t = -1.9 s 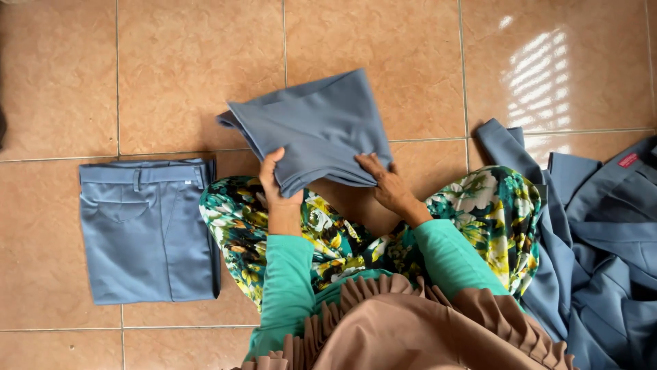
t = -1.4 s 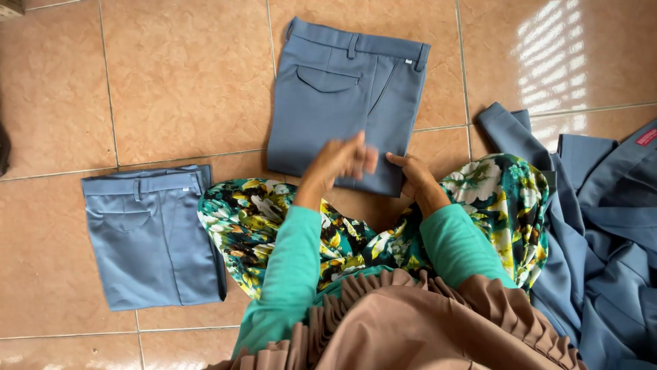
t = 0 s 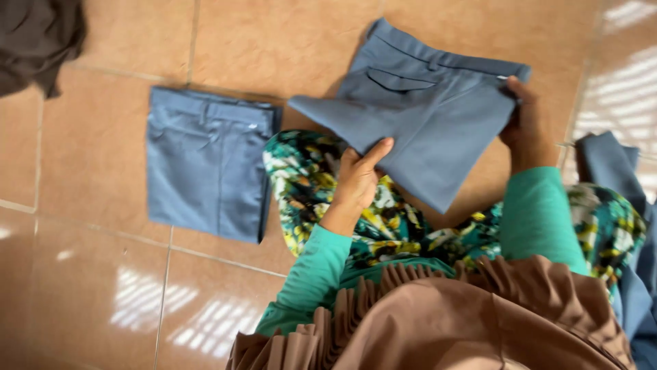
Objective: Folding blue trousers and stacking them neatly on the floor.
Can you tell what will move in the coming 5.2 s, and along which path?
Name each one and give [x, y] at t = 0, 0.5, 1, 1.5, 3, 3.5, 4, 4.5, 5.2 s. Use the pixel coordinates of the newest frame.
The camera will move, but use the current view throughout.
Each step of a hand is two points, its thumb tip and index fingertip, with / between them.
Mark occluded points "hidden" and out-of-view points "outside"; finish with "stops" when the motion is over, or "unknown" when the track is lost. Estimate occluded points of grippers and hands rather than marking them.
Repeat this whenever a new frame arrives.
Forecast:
blue trousers: [416, 115] [215, 115] [190, 170] [196, 167] [208, 155] stops
left hand: [392, 143]/[383, 135] [211, 159]/[203, 152] [210, 232]/[199, 232] [211, 228]/[182, 241] [334, 99]/[308, 76] [469, 117]/[455, 84] [628, 219]/[642, 181] outside outside
right hand: [507, 75]/[500, 82] [325, 14]/outside [254, 137]/[261, 99] [271, 130]/[277, 97] [346, 106]/[356, 68] [479, 121]/[509, 92] outside outside [651, 234]/[650, 228]

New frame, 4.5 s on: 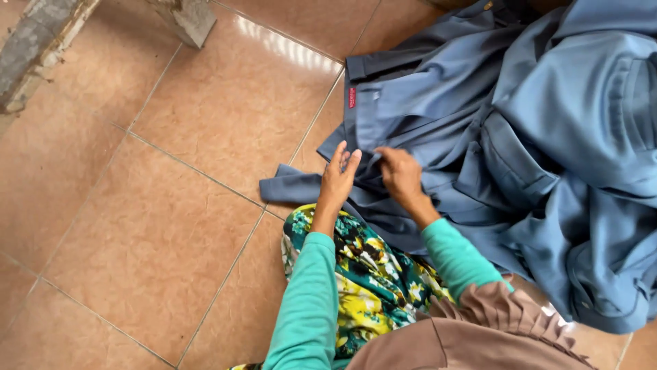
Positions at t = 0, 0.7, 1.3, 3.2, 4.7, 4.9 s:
blue trousers: [431, 98] [418, 111] [404, 127] [188, 152] [109, 341] [99, 327]
left hand: [358, 154]/[343, 142] [351, 147]/[349, 122] [335, 117]/[325, 114] [8, 308]/[11, 291] outside outside
right hand: [381, 158]/[375, 150] [333, 193]/[331, 189] [376, 61]/[362, 70] [208, 125]/[222, 113] [200, 223]/[183, 227] [171, 246]/[156, 258]

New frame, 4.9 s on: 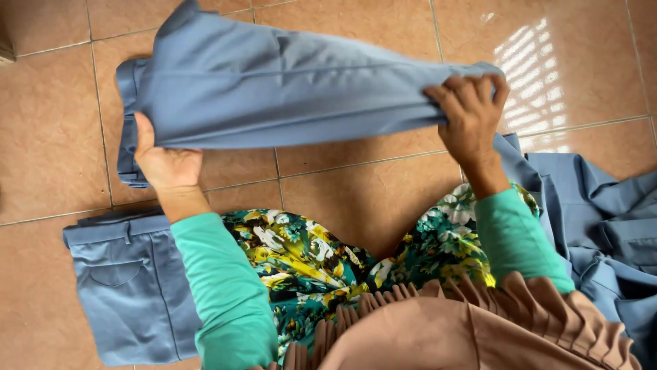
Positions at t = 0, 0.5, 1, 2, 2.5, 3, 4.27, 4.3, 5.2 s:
blue trousers: [287, 90] [283, 117] [283, 117] [285, 124] [317, 122] [395, 127] [375, 126] [381, 126] [336, 132]
left hand: [136, 113]/[162, 99] [245, 166]/[236, 164] [267, 158]/[254, 156] [285, 175]/[280, 167] [328, 171]/[332, 133] [440, 159]/[445, 147] [378, 173]/[366, 150] [389, 174]/[377, 150] [281, 170]/[268, 165]
right hand: [447, 96]/[428, 92] [438, 133]/[432, 120] [411, 106]/[419, 102] [428, 143]/[452, 136] [484, 121]/[481, 108] [526, 95]/[530, 75] [482, 120]/[487, 100] [483, 118]/[489, 96] [359, 201]/[366, 159]

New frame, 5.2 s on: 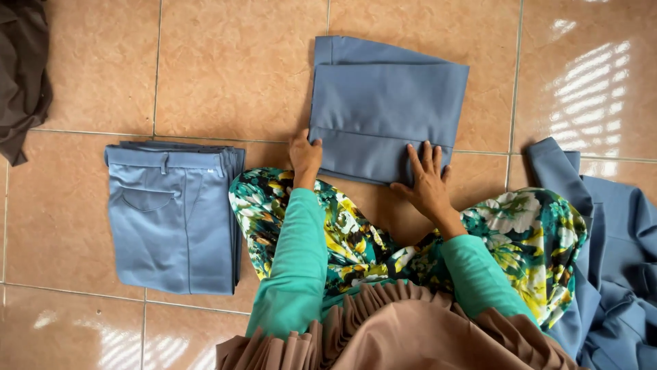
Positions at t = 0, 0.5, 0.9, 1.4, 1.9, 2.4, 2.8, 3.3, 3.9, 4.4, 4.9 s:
blue trousers: [387, 113] [387, 122] [353, 109] [400, 106] [397, 153] [334, 160] [130, 201] [177, 215] [178, 199] stops
left hand: [320, 140]/[307, 132] [342, 154]/[333, 149] [361, 99]/[358, 82] [388, 170]/[384, 190] [390, 183]/[372, 173] [286, 179]/[283, 163] [141, 265]/[135, 256] [188, 271]/[178, 273] [196, 181]/[172, 169] [287, 130]/[272, 115] [404, 144]/[393, 125]
right hand: [394, 187]/[411, 147] [399, 193]/[418, 146] [391, 180]/[390, 167] [410, 171]/[407, 167] [446, 168]/[433, 171] [403, 86]/[415, 78] [179, 130]/[196, 112] [226, 178]/[240, 152] [253, 140]/[254, 116] [312, 135]/[322, 107] [430, 149]/[449, 127]

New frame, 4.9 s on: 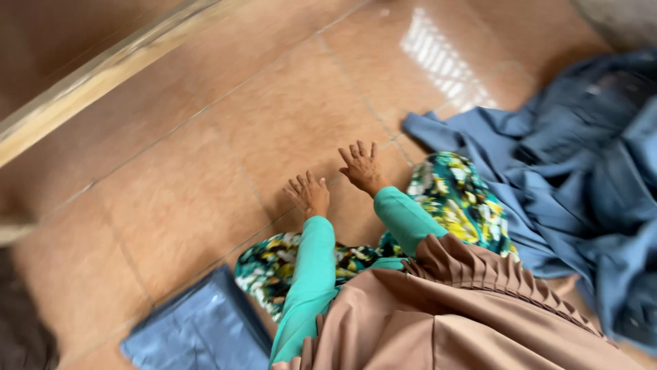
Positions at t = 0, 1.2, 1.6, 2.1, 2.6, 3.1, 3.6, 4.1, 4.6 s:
blue trousers: hidden [654, 152] [558, 144] [523, 133] [531, 114] [511, 95] [477, 117] [432, 128] [385, 133]
left hand: [324, 178]/[309, 171] [524, 144]/[513, 140] [439, 109]/[419, 115] [395, 145]/[402, 140] [440, 143]/[449, 130] [415, 136]/[426, 129] [355, 174]/[349, 176] [318, 173]/[306, 185] [275, 184]/[276, 200]
right hand: [340, 170]/[341, 149] [561, 156]/[590, 140] [444, 156]/[442, 134] [507, 181]/[497, 144] [525, 98]/[526, 95] [530, 65]/[545, 82] [400, 122]/[395, 116] [346, 197]/[341, 179] [357, 183]/[343, 169]

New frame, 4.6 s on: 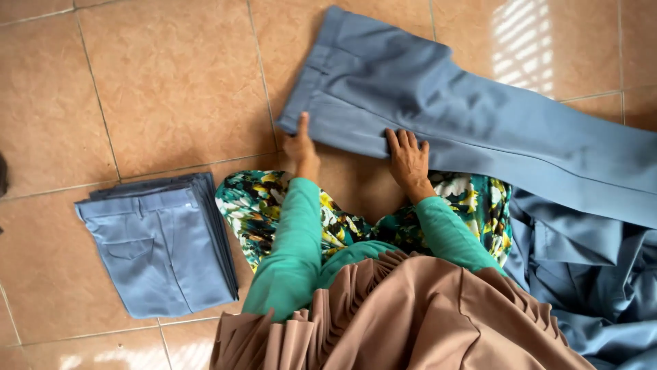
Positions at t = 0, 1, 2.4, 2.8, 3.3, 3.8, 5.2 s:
blue trousers: [457, 113] [360, 102] [307, 110] [303, 106] [301, 113] [298, 111] [304, 114]
left hand: [307, 113]/[298, 129] [277, 138]/[265, 159] [305, 147]/[281, 150] [276, 122]/[262, 112] [279, 151]/[278, 141] [296, 149]/[298, 143] [313, 140]/[302, 138]
right hand: [396, 152]/[388, 131] [357, 147]/[352, 137] [448, 124]/[464, 103] [462, 123]/[468, 98] [443, 166]/[450, 140] [432, 147]/[472, 134] [405, 131]/[413, 116]

